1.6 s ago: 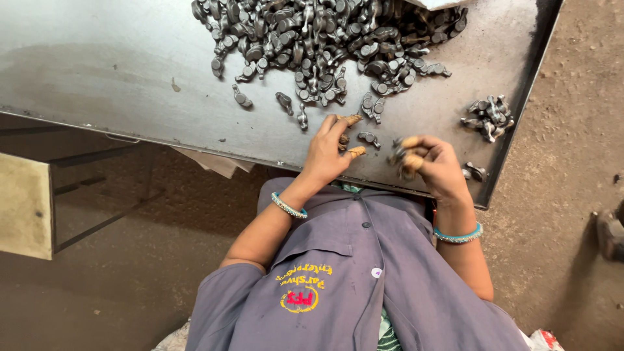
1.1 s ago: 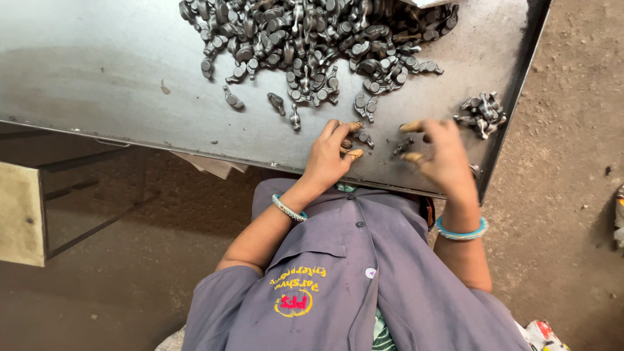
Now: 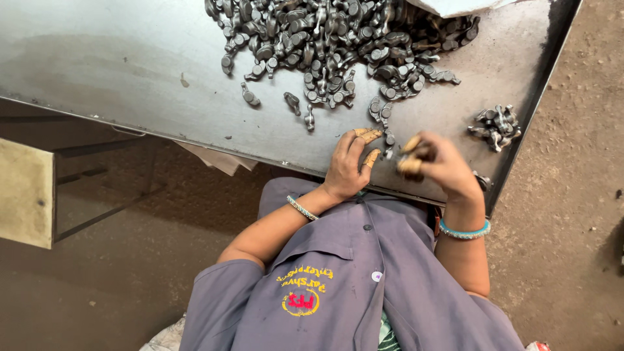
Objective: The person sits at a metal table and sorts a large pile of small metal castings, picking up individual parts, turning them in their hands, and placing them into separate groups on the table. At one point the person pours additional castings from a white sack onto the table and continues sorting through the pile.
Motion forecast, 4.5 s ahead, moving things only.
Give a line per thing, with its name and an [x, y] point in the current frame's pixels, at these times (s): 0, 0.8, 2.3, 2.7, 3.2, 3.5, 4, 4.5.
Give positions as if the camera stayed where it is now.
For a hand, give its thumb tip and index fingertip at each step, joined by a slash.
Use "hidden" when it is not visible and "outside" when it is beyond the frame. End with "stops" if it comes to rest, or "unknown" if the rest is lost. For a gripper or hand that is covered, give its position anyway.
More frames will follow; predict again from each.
small metal casting: [375, 108] [375, 108] [375, 108] [375, 108] [375, 108] [375, 108] [404, 135] [390, 152]
small metal casting: [310, 119] [310, 119] [310, 119] [310, 119] [310, 119] [314, 119] [320, 119] [324, 121]
left hand: [372, 156]/[368, 138] [377, 163]/[373, 146] [382, 159]/[373, 143] [368, 152]/[375, 136] [370, 151]/[372, 138] [340, 132]/[327, 84] [328, 134]/[313, 75] [330, 136]/[316, 79]
right hand: [404, 165]/[403, 150] [409, 146]/[416, 134] [396, 156]/[399, 146] [395, 153]/[398, 144] [396, 149]/[401, 146] [410, 108]/[423, 86] [400, 140]/[414, 124] [395, 156]/[396, 144]

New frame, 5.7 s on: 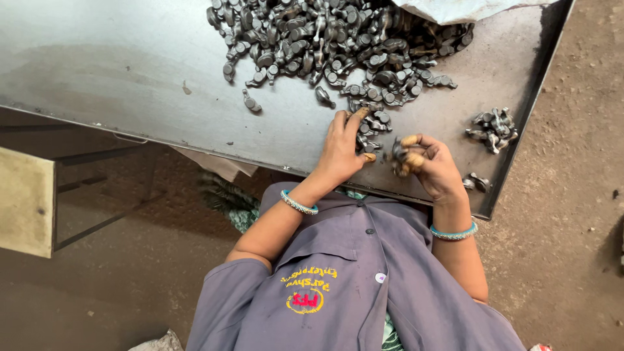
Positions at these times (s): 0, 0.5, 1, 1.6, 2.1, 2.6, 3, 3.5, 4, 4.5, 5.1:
small metal casting: hidden hidden [396, 143] [393, 157] hidden hidden hidden hidden hidden hidden hidden
left hand: [371, 157]/[362, 112] [358, 161]/[349, 122] [365, 159]/[359, 131] [359, 150]/[354, 137] [353, 143]/[346, 134] [361, 138]/[363, 134] [367, 145]/[367, 143] [348, 134]/[351, 103] [371, 149]/[373, 124] [371, 153]/[370, 145] [370, 152]/[364, 138]
right hand: [408, 155]/[405, 144] [384, 141]/[380, 115] [399, 149]/[407, 136] [406, 158]/[401, 140] [369, 158]/[378, 143] [384, 153]/[390, 136] [387, 157]/[391, 146] [372, 135]/[368, 119] [408, 145]/[420, 127] [398, 150]/[395, 141] [389, 140]/[404, 118]

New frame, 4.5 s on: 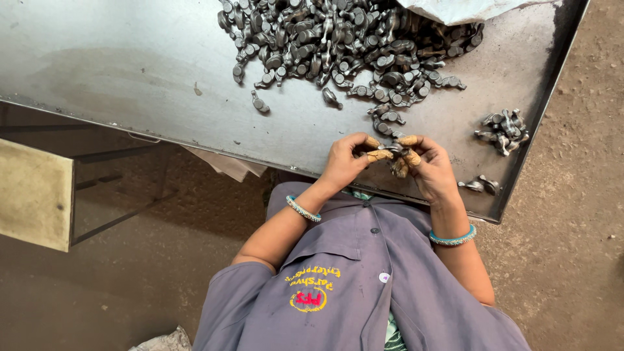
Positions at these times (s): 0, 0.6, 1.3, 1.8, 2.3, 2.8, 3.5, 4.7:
small metal casting: hidden [361, 148] [391, 145] [385, 150] hidden hidden hidden hidden
small metal casting: hidden hidden [383, 128] [383, 128] [383, 128] [396, 144] [396, 158] hidden
left hand: [378, 154]/[378, 147] [377, 153]/[371, 139] [377, 152]/[377, 141] [370, 147]/[369, 143] [359, 137]/[357, 131] [360, 136]/[358, 130] [367, 127]/[368, 107] [362, 146]/[362, 140]
right hand: [406, 152]/[403, 142] [397, 141]/[411, 120] [407, 143]/[408, 133] [396, 149]/[396, 145] [410, 125]/[422, 104] [389, 144]/[394, 132] [399, 161]/[394, 150] [388, 151]/[387, 138]

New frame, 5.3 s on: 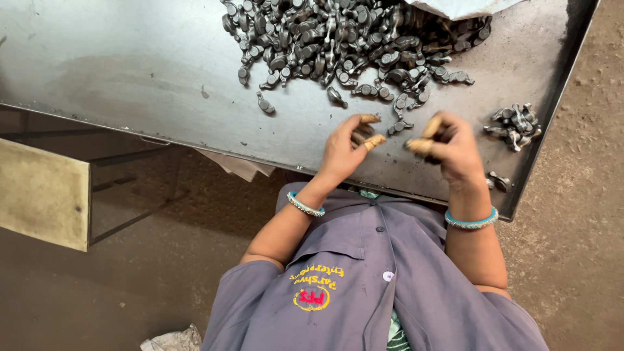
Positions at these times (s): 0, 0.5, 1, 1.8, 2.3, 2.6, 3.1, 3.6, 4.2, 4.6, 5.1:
small metal casting: [400, 127] [395, 130] [409, 141] [427, 129] hidden hidden hidden hidden hidden hidden hidden
small metal casting: hidden hidden hidden [390, 131] [399, 128] [424, 143] [407, 158] hidden hidden hidden hidden
small metal casting: hidden hidden hidden [374, 126] [380, 127] [380, 128] [381, 130] [395, 140] [400, 156] hidden hidden
small metal casting: hidden hidden [399, 105] [399, 105] [399, 105] [399, 105] [399, 105] [399, 105] [399, 105] [399, 105] [399, 124]
handful of metal castings: hidden hidden hidden hidden hidden hidden hidden hidden hidden [308, 68] [328, 83]
left hand: [379, 140]/[375, 119] [376, 113]/[385, 85] [396, 157]/[394, 132] [378, 148]/[369, 133] [361, 138]/[364, 115] [368, 135]/[372, 115] [365, 134]/[369, 124] [388, 142]/[388, 141] [390, 144]/[389, 145] [327, 87]/[313, 38] [328, 109]/[327, 66]
right hand: [416, 138]/[430, 131] [406, 138]/[396, 129] [425, 143]/[427, 132] [432, 130]/[438, 115] [396, 136]/[410, 126] [435, 142]/[431, 128] [415, 155]/[410, 148] [407, 149]/[410, 129] [413, 153]/[417, 146] [406, 116]/[423, 91] [396, 134]/[403, 123]

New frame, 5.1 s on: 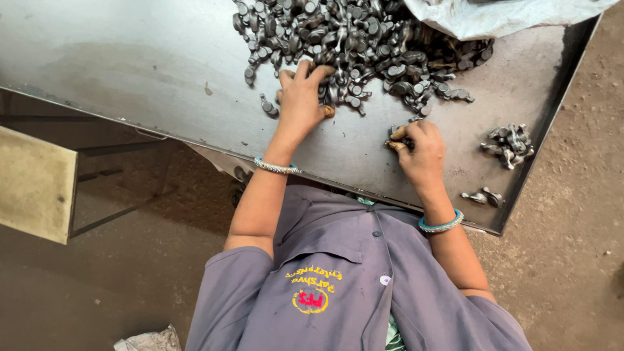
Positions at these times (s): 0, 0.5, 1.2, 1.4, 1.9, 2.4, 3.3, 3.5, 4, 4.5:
small metal casting: [398, 135] [418, 154] hidden hidden hidden hidden hidden hidden hidden hidden
handful of metal castings: [331, 90] [384, 128] [378, 135] [387, 137] stops
small metal casting: hidden hidden hidden [394, 145] [420, 152] hidden hidden hidden hidden hidden
small metal casting: hidden hidden hidden hidden hidden hidden [410, 157] [405, 172] hidden hidden
small metal casting: hidden hidden hidden hidden hidden hidden hidden hidden [402, 147] [425, 154]
left hand: [329, 115]/[331, 73] [374, 154]/[381, 118] [354, 162]/[354, 119] [355, 156]/[353, 120] [374, 155]/[366, 122] [369, 157]/[361, 124] [369, 157]/[362, 123] [362, 157]/[360, 125] [362, 159]/[360, 124] [367, 160]/[362, 126]
right hand: [394, 144]/[401, 134] [430, 148]/[421, 137] [390, 150]/[403, 126] [390, 147]/[401, 136] [433, 148]/[425, 142] [440, 137]/[451, 109] [419, 161]/[416, 149] [403, 177]/[401, 164] [397, 159]/[399, 135] [437, 158]/[437, 138]

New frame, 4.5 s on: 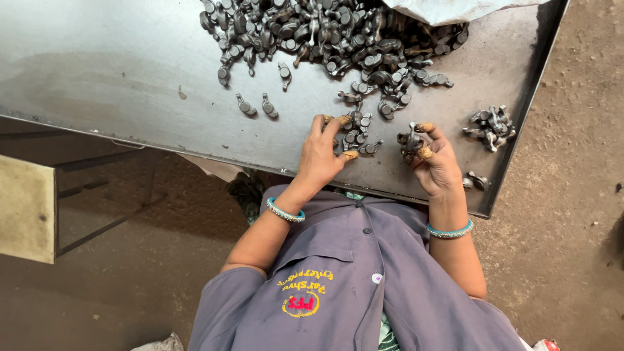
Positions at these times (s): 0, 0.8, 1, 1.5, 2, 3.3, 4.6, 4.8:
small metal casting: [387, 110] [387, 110] [393, 124] [419, 139] [402, 139] hidden hidden hidden
small metal casting: hidden hidden hidden hidden hidden hidden [411, 129] [397, 141]
left hand: [353, 153]/[345, 119] [354, 157]/[345, 118] [354, 156]/[344, 120] [365, 151]/[360, 119] [363, 150]/[356, 121] [377, 157]/[375, 141] [357, 138]/[355, 122] [348, 123]/[340, 108]
right hand: [422, 145]/[421, 125] [378, 128]/[389, 100] [384, 135]/[391, 120] [431, 135]/[420, 127] [409, 141]/[412, 122] [397, 148]/[400, 145] [423, 126]/[414, 115] [405, 142]/[399, 130]

